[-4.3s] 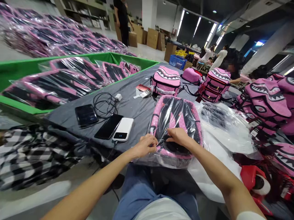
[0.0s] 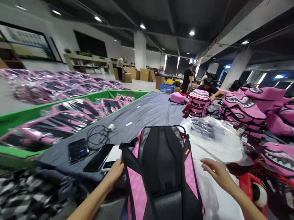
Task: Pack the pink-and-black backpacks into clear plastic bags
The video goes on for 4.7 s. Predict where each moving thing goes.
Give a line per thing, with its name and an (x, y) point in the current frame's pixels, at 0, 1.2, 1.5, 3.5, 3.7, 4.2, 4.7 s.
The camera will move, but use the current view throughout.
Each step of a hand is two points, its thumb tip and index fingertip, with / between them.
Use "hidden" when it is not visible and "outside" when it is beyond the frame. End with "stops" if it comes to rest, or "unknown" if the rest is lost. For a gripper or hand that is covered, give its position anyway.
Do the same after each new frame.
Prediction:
pink-and-black shark backpack: (162, 174) (163, 167) (165, 161) (160, 160) (160, 158) (161, 157) (160, 168)
left hand: (131, 160)/(131, 159) (161, 131)/(155, 131) (164, 131)/(158, 130) (154, 143)/(151, 139) (155, 131)/(147, 126) (154, 141)/(152, 134) (157, 140)/(157, 136)

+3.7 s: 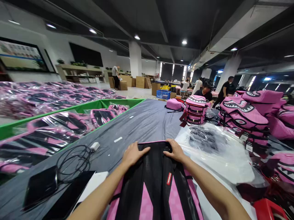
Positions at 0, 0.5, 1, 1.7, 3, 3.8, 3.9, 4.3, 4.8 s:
pink-and-black shark backpack: (155, 185) (156, 183) (155, 198) (158, 191) (153, 188) (152, 181) (152, 184) (149, 182) (152, 198)
left hand: (148, 148)/(139, 142) (147, 162)/(145, 153) (151, 158)/(152, 153) (163, 157)/(157, 149) (160, 154)/(160, 148) (164, 208)/(163, 211) unknown
right hand: (164, 152)/(165, 142) (165, 161)/(165, 151) (164, 158)/(165, 152) (163, 149)/(164, 145) (148, 180)/(147, 175) (152, 185)/(146, 185) outside outside (144, 210)/(139, 206)

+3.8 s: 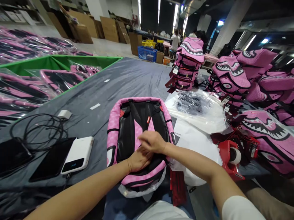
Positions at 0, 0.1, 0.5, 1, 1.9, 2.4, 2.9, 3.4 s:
pink-and-black shark backpack: (140, 141) (140, 143) (137, 142) (142, 152) (143, 136) (143, 134) (143, 138) (143, 140)
right hand: (139, 144)/(134, 144) (140, 176)/(139, 175) (141, 174)/(140, 172) (133, 161)/(129, 158) (176, 114)/(177, 116) (182, 112)/(183, 107) (186, 120)/(184, 118) (174, 122)/(176, 122)

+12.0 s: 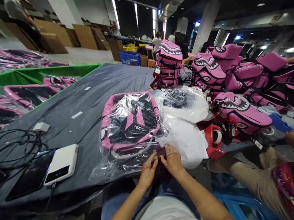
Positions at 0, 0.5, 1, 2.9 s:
left hand: (157, 159)/(157, 152) (158, 160)/(164, 157) (157, 164)/(162, 164) (164, 155)/(170, 157)
right hand: (162, 155)/(163, 145) (168, 176)/(163, 173) (173, 160)/(172, 153) (172, 182)/(167, 177)

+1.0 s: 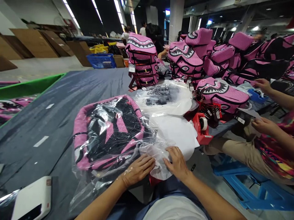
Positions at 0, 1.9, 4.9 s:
pink-and-black shark backpack: (110, 133) (110, 133) (112, 140)
clear plastic bag: (117, 147) (117, 146) (121, 158)
left hand: (149, 168)/(155, 165) (155, 156)/(162, 156) unknown
right hand: (165, 158)/(163, 152) (167, 180)/(160, 178) (181, 156)/(183, 159)

